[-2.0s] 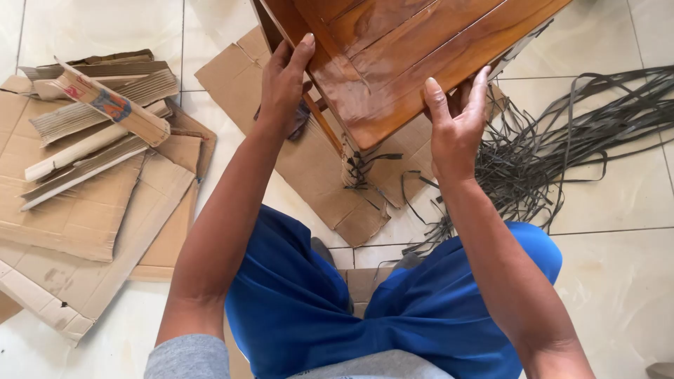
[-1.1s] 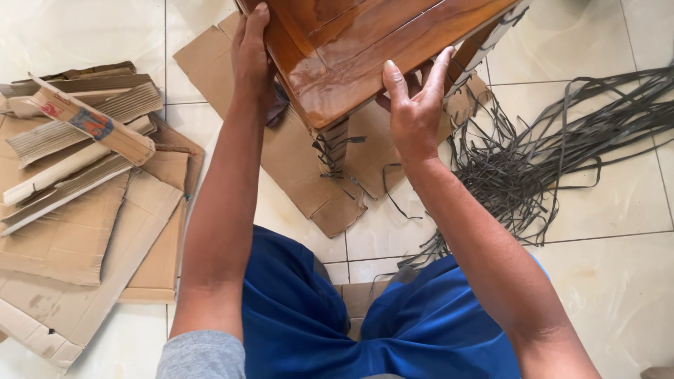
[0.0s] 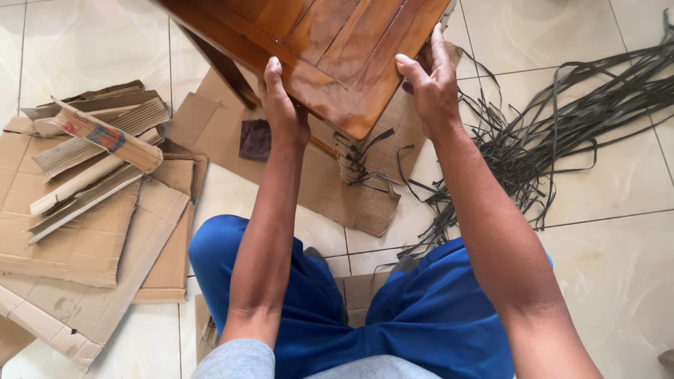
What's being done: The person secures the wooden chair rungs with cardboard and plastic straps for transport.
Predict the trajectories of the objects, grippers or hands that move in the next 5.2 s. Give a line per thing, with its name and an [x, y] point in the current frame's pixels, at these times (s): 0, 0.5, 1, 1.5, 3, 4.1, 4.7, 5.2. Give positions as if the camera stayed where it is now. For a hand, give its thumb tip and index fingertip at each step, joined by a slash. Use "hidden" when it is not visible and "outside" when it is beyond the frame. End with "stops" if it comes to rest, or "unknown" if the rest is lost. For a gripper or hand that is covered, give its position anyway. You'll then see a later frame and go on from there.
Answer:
varnished wooden chair: [321, 47] [299, 61] [308, 72] [313, 76] [313, 81] [294, 69] stops
folded cardboard strip: hidden [200, 342] [200, 342] [200, 342] [200, 342] [200, 342] [204, 287] [218, 205]
flat cardboard sheet: [311, 158] [300, 170] [308, 180] [316, 185] [292, 172] stops
dark purple cloth: [256, 140] [267, 177] [280, 189] [284, 194] stops
left hand: [273, 67]/[276, 56] [290, 105]/[274, 96] [318, 128]/[284, 120] [274, 116]/[275, 101] [264, 136]/[269, 118] [253, 236]/[254, 237] [247, 263]/[240, 258] [259, 188]/[250, 186]
right hand: [402, 60]/[431, 19] [424, 68]/[440, 27] [452, 59]/[458, 39] [451, 90]/[452, 63] [470, 122]/[456, 127] [260, 244]/[262, 240] [268, 246]/[271, 241] [302, 208]/[302, 204]

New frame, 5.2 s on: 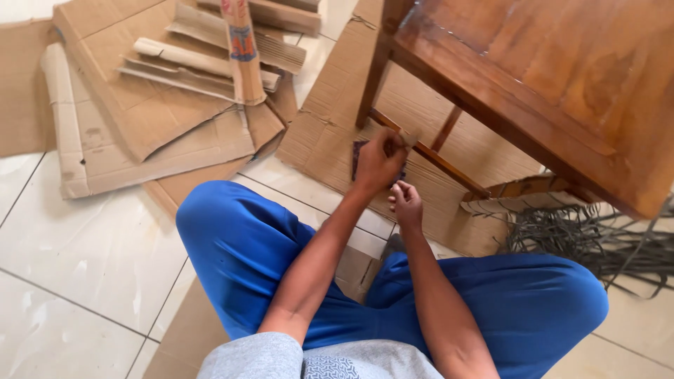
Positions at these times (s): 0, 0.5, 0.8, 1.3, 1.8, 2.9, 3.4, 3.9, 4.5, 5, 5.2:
folded cardboard strip: [403, 142] [425, 167] [438, 154] [438, 141] [443, 144] [429, 156] [430, 156] [431, 161] stops
left hand: [403, 148]/[398, 142] [385, 124]/[381, 124] [385, 126]/[380, 129] [393, 125]/[381, 127] [411, 136]/[399, 114] [419, 161]/[414, 147] [434, 173]/[449, 137] [473, 230]/[474, 227] [474, 256]/[476, 253] [470, 256]/[471, 251] [468, 252]/[470, 248]
right hand: [395, 187]/[394, 183] [428, 191]/[429, 180] [442, 186]/[456, 166] [453, 175]/[460, 150] [462, 177]/[467, 157] [456, 188]/[469, 166] [457, 200]/[460, 189] [466, 233]/[467, 226] [482, 268]/[485, 267] [484, 268]/[495, 262] [489, 271]/[497, 267]

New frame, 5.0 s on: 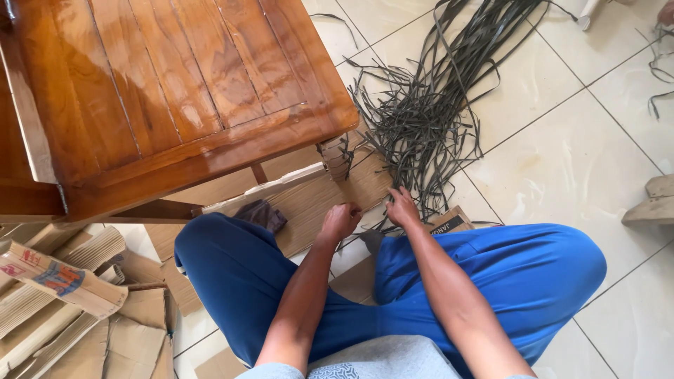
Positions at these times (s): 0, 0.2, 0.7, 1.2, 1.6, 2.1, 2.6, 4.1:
black plastic strap: hidden [397, 200] [403, 197] [403, 198] [359, 198] [370, 185] [350, 173] [313, 190]
left hand: [360, 215]/[359, 211] [356, 215]/[356, 209] [358, 216]/[359, 210] [364, 213]/[364, 209] [364, 202]/[363, 198] [351, 208]/[348, 206] [343, 187]/[340, 181] [303, 184]/[301, 170]
right hand: [386, 202]/[389, 189] [395, 197]/[397, 187] [406, 191]/[405, 188] [409, 187]/[404, 193] [359, 186]/[356, 190] [402, 150]/[401, 147] [370, 174]/[369, 170] [320, 180]/[319, 181]

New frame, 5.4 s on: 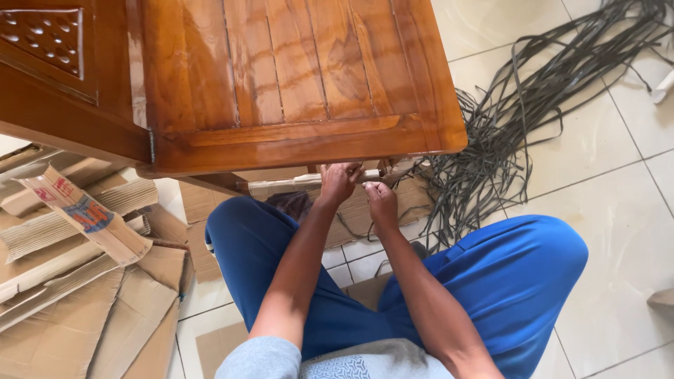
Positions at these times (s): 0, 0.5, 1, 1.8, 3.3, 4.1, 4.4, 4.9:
black plastic strap: [360, 185] [365, 185] [362, 180] [351, 169] [362, 179] [361, 186] stops
left hand: [363, 167]/[361, 166] [366, 175]/[363, 174] [363, 177]/[363, 174] [353, 177]/[356, 174] [358, 168]/[361, 171] [360, 170]/[361, 169] [361, 172]/[355, 176] [361, 177]/[360, 172]
right hand: [367, 183]/[363, 186] [371, 187]/[367, 190] [367, 184]/[363, 186] [360, 159]/[360, 164] [372, 193]/[370, 185] [361, 192]/[358, 193] [356, 192]/[361, 198] [360, 195]/[357, 198]

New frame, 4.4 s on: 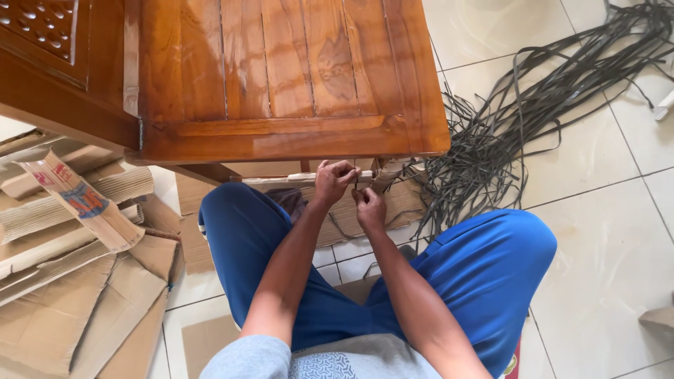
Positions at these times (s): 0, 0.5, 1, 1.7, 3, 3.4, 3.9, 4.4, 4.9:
black plastic strap: [356, 186] [356, 187] [351, 191] [351, 184] [356, 175] stops
left hand: [360, 170]/[354, 175] [359, 176]/[359, 171] [352, 179]/[355, 173] [354, 180]/[355, 176] [352, 178]/[353, 173] [348, 178]/[351, 172] [349, 173]/[348, 170] [347, 159]/[344, 158] [344, 156]/[347, 159]
right hand: [354, 191]/[358, 196] [358, 194]/[355, 196] [353, 192]/[353, 189] [350, 194]/[349, 190] [357, 182]/[359, 180] [360, 180]/[356, 180] [361, 178]/[357, 179] [362, 186]/[362, 183] [362, 190]/[359, 186]

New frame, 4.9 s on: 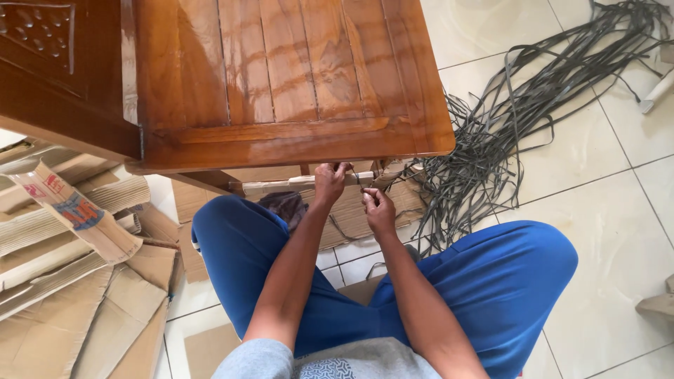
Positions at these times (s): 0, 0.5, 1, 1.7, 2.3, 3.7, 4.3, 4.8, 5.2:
left hand: [346, 161]/[349, 164] [349, 164]/[351, 168] [354, 171]/[354, 170] [356, 176]/[355, 171] [358, 181]/[355, 174] [356, 179]/[356, 173] [354, 174]/[353, 170] [357, 176]/[356, 172] [356, 168]/[353, 168]
right hand: [365, 194]/[362, 191] [364, 191]/[361, 184] [357, 179]/[359, 175] [361, 179]/[364, 179] [361, 178]/[366, 177] [360, 181]/[361, 176] [359, 183]/[360, 179] [361, 183]/[359, 178] [360, 189]/[360, 189]

